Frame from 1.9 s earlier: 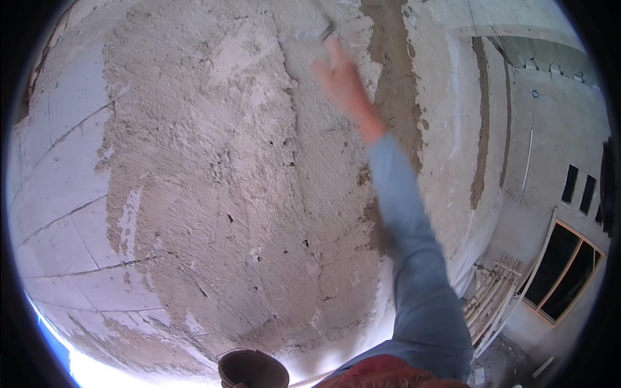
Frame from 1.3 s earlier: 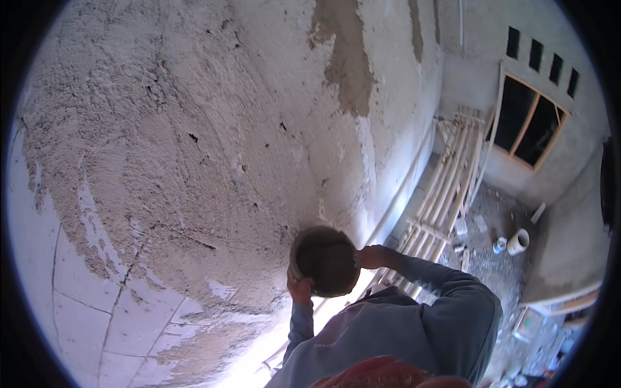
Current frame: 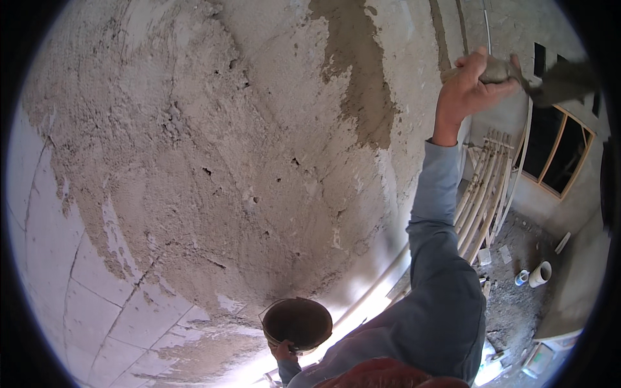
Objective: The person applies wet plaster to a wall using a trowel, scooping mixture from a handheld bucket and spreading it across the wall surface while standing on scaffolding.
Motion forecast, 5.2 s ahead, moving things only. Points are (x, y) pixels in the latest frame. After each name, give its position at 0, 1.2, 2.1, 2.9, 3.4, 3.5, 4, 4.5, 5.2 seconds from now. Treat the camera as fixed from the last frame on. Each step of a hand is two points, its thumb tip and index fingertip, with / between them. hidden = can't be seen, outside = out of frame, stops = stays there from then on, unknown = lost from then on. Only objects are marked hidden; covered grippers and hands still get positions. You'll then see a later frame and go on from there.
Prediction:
black mortar bucket: (297, 325) (343, 277) (284, 369) outside outside outside outside outside outside
pointed trowel with wooden handle: (543, 85) (361, 265) (386, 223) (393, 306) (285, 310) (246, 321) (161, 300) (158, 284) (175, 295)
left hand: (292, 343)/(284, 341) (325, 296)/(318, 279) (285, 386)/(279, 387) outside outside outside outside outside outside
right hand: (470, 51)/(493, 54) (373, 279)/(367, 285) (371, 248)/(374, 243) (408, 309)/(411, 306) (309, 313)/(304, 311) (276, 326)/(270, 323) (158, 312)/(159, 303) (162, 307)/(159, 293) (167, 297)/(170, 286)

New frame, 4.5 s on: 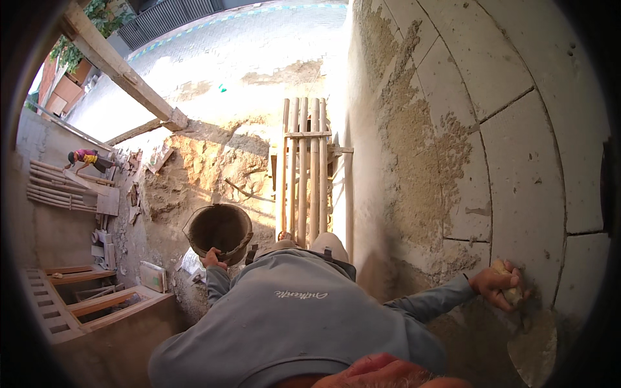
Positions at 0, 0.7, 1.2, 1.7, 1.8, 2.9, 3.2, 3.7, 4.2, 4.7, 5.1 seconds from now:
black mortar bucket: (220, 232) (281, 151) (328, 124) (358, 134) (359, 133) (370, 176) (383, 167) (374, 115) (373, 125) (369, 165) (374, 167)
pointed trowel with wooden handle: (527, 330) (509, 302) (499, 319) (409, 250) (389, 205) (358, 162) (370, 188) (241, 301) (367, 140) (352, 157) (363, 158)
left hand: (217, 251)/(207, 249) (259, 162)/(258, 143) (308, 118)/(313, 99) (350, 118)/(365, 110) (355, 124)/(371, 118) (369, 150)/(392, 157) (377, 142)/(396, 147) (370, 94)/(388, 99) (371, 101)/(392, 111) (367, 141)/(391, 158) (375, 140)/(393, 156)
right hand: (518, 277)/(528, 289) (518, 289)/(520, 294) (508, 288)/(512, 300) (392, 237)/(391, 237) (363, 211)/(366, 214) (338, 157)/(335, 158) (355, 182)/(354, 173) (318, 289)/(303, 294) (357, 136)/(364, 147) (336, 147)/(337, 149) (348, 148)/(345, 147)

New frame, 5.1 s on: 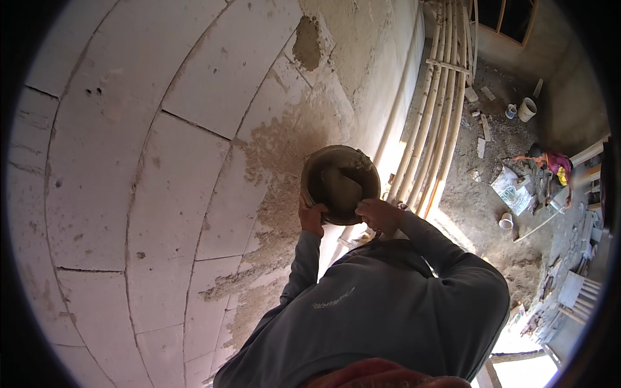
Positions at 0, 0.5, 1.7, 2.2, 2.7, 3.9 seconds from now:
black mortar bucket: (341, 184) (316, 212) (355, 150) (361, 152) (326, 199) (364, 127)
pointed trowel with wooden handle: (347, 196) (424, 53) (370, 165) (367, 171) (408, 1) (381, 122)
left hand: (327, 209)/(316, 189) (305, 237)/(291, 224) (344, 175)/(327, 152) (347, 173)/(333, 150) (316, 229)/(301, 214) (350, 151)/(332, 120)
right hand: (359, 211)/(360, 216) (408, 86)/(403, 78) (383, 171)/(382, 166) (368, 184)/(369, 192) (390, 38)/(384, 29) (395, 143)/(397, 130)

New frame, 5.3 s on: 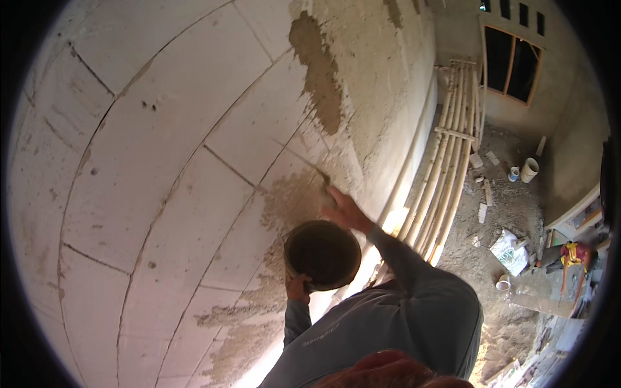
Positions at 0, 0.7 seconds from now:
black mortar bucket: (322, 255) (368, 178)
pointed trowel with wooden handle: (313, 168) (383, 174)
left hand: (309, 276)/(300, 261) (350, 205)/(334, 178)
right hand: (330, 199)/(333, 181) (393, 198)/(396, 188)

